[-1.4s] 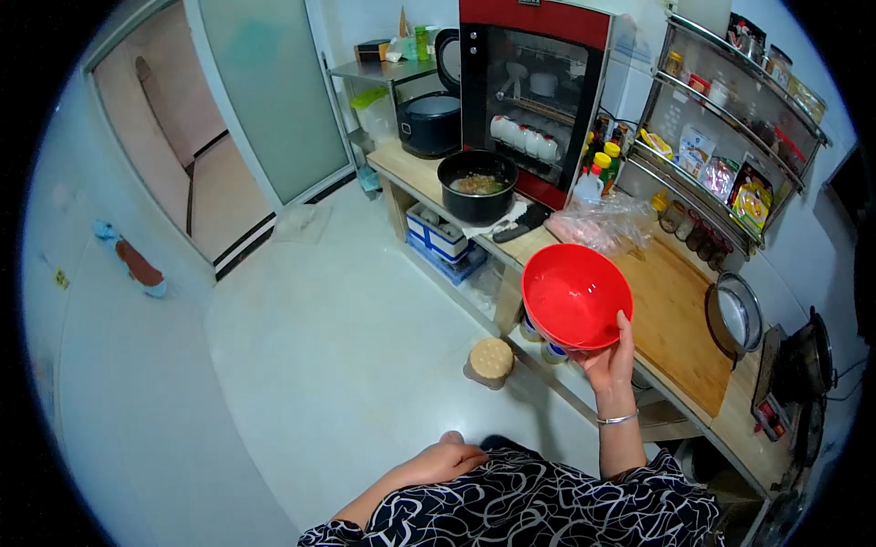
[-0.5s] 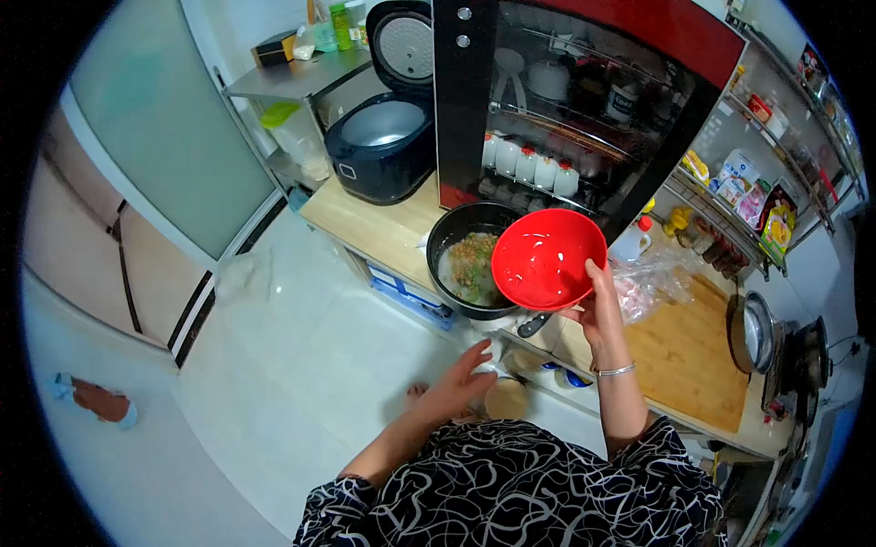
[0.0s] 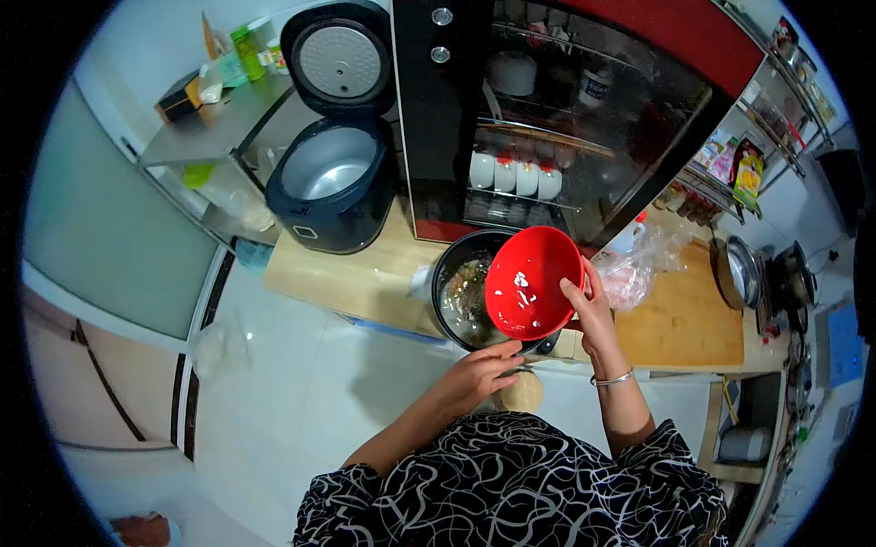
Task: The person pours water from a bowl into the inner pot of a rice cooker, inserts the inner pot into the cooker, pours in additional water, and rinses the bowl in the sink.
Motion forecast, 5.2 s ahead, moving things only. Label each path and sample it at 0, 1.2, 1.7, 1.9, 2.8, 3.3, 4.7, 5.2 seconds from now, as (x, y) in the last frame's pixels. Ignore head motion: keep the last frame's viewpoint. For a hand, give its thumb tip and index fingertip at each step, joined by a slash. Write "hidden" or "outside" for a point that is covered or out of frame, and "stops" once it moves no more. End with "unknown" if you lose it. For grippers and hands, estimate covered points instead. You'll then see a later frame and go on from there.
red plastic bowl: (535, 283) (511, 284) (619, 289) (666, 304) (680, 315) stops
left hand: (510, 360)/(518, 346) (509, 368)/(530, 371) (555, 377)/(569, 378) (570, 380)/(582, 379) (560, 346)/(570, 350) (487, 339)/(489, 339) (466, 348)/(470, 351) (466, 353)/(471, 354)
right hand: (564, 283)/(578, 262) (505, 335)/(535, 282) (649, 322)/(623, 302) (681, 336)/(668, 321) (691, 343)/(673, 343) (564, 290)/(569, 286) (536, 275)/(525, 270) (521, 280)/(526, 282)

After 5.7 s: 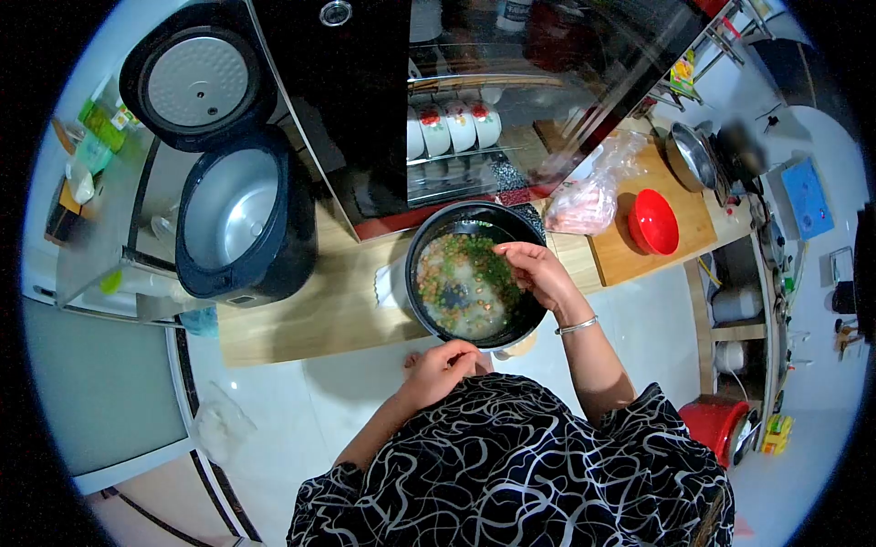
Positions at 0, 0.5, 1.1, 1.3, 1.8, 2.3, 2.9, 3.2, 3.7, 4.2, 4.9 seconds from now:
left hand: (472, 358)/(478, 354) (465, 358)/(471, 354) (451, 361)/(454, 357) (454, 360)/(458, 357) (468, 363)/(474, 361) (470, 365)/(476, 364) (467, 364)/(471, 363) (468, 365)/(473, 363) (478, 328)/(480, 320) (494, 296)/(492, 284) (474, 286)/(472, 280)
right hand: (507, 252)/(497, 253) (462, 251)/(464, 240) (460, 232)/(464, 232) (494, 236)/(493, 240) (526, 272)/(529, 274) (493, 246)/(498, 235) (498, 241)/(501, 239) (513, 257)/(512, 256) (519, 291)/(506, 287) (511, 290)/(492, 293) (502, 279)/(476, 288)

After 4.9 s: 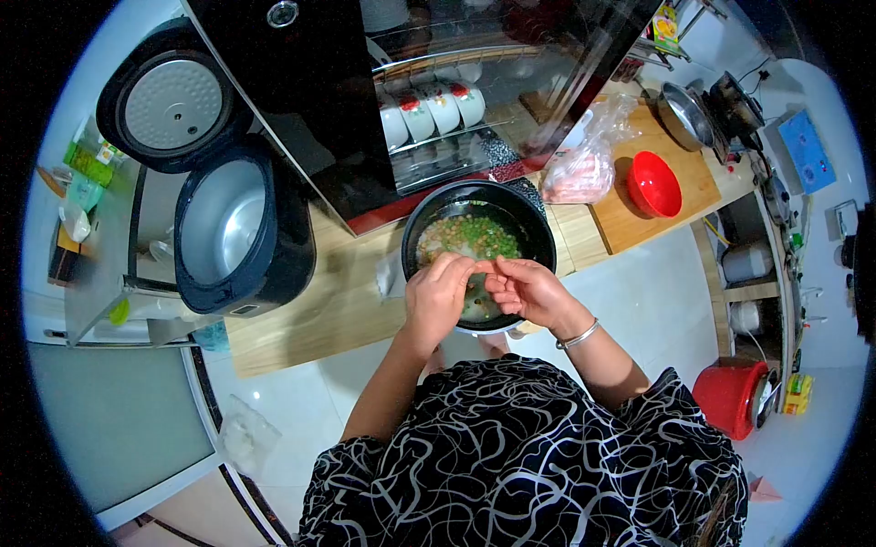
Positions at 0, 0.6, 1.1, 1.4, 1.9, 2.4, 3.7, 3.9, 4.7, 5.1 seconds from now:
left hand: (470, 267)/(468, 261) (460, 281)/(460, 273) (420, 325)/(428, 315) (386, 330)/(387, 327) (389, 280)/(390, 274) (391, 294)/(393, 277) (395, 300)/(388, 299) (407, 291)/(397, 289) (419, 298)/(417, 294) (428, 307)/(424, 302)
right hand: (499, 257)/(474, 269) (493, 270)/(467, 278) (448, 314)/(426, 320) (426, 357)/(406, 359) (460, 371)/(448, 368) (515, 253)/(515, 248) (512, 251)/(484, 247) (505, 262)/(483, 253) (557, 224)/(548, 229) (558, 228)/(546, 227)

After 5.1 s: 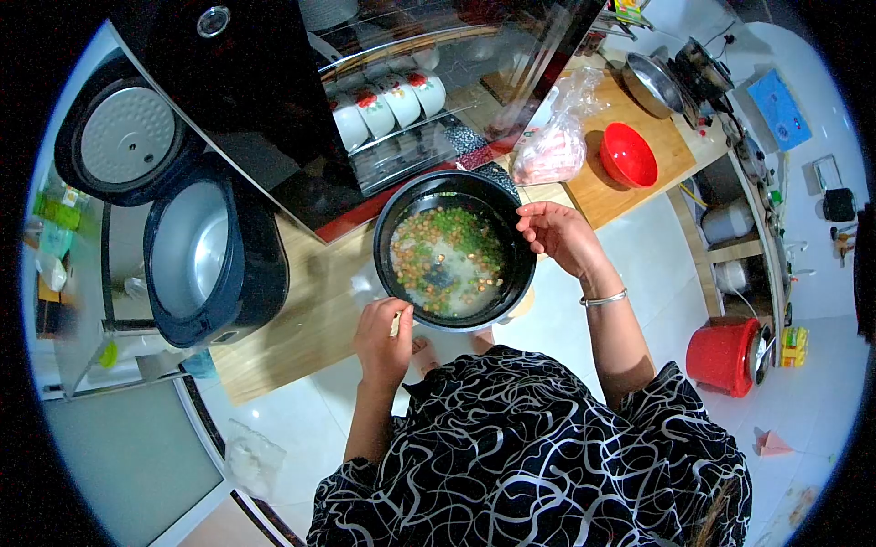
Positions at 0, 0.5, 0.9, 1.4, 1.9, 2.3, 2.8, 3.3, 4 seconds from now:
left hand: (408, 311)/(403, 306) (413, 310)/(410, 306) (398, 308)/(396, 305) (400, 313)/(397, 309) (375, 331)/(373, 327) (393, 361)/(389, 356) (402, 430)/(400, 435) (395, 424)/(396, 428) (387, 414)/(391, 419)
right hand: (535, 211)/(522, 213) (529, 205)/(523, 207) (522, 209)/(516, 213) (493, 223)/(497, 218) (653, 234)/(650, 238) (622, 321)/(636, 304) (531, 393)/(523, 390) (532, 386)/(538, 379) (530, 396)/(532, 392)

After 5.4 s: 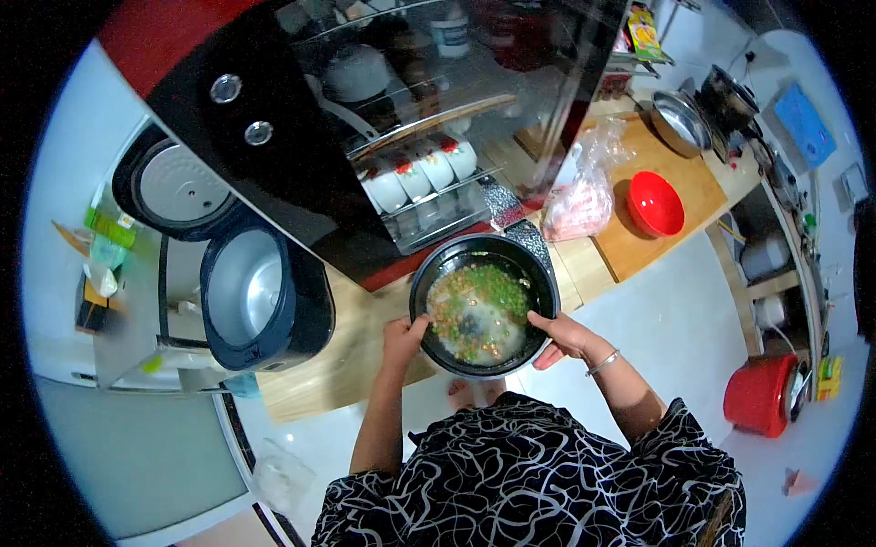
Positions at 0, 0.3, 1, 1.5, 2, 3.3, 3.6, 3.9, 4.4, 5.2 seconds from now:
black rice cooker inner pot: (485, 306) (484, 306) (485, 365) (456, 413) (438, 438) (479, 448) (431, 466) (359, 452) (237, 368) (211, 286)
left hand: (425, 313)/(427, 331) (422, 321)/(423, 335) (363, 357)/(386, 360) (376, 401)/(406, 391) (372, 434)/(397, 428) (350, 438)/(375, 449) (349, 457)/(349, 469) (282, 456)/(278, 470) (183, 389)/(180, 409) (170, 300)/(170, 308)
right hand: (530, 313)/(532, 322) (536, 327)/(530, 319) (557, 391)/(552, 385) (522, 453)/(524, 445) (496, 484)/(496, 475) (529, 503)/(527, 492) (502, 498)/(497, 484) (441, 474)/(445, 471) (291, 369)/(300, 366) (231, 263)/(237, 240)

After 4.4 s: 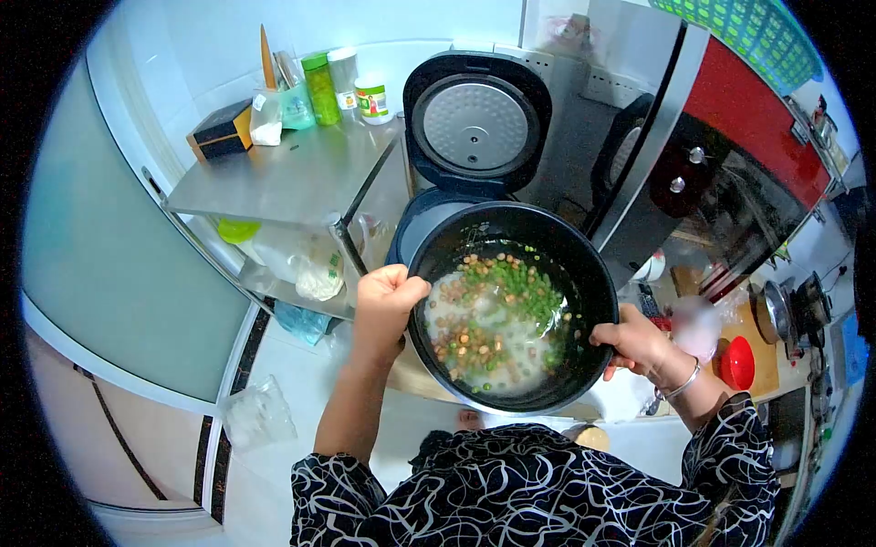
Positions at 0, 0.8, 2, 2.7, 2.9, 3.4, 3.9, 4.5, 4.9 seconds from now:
black rice cooker inner pot: (512, 308) (466, 221) (569, 356) (636, 376) (638, 373) stops
left hand: (426, 285)/(399, 300) (400, 200)/(397, 206) (503, 319)/(490, 327) (600, 375)/(588, 379) (604, 372)/(593, 378) (596, 370)/(585, 377) (511, 275)/(506, 280) (479, 247)/(471, 246) (489, 249)/(474, 254)
right hand: (593, 335)/(587, 337) (537, 225)/(541, 212) (637, 392)/(649, 370) (672, 388)/(677, 372) (672, 384)/(677, 369) (674, 376)/(674, 377) (692, 374)/(693, 376) (540, 372)/(548, 363) (537, 382)/(543, 380)

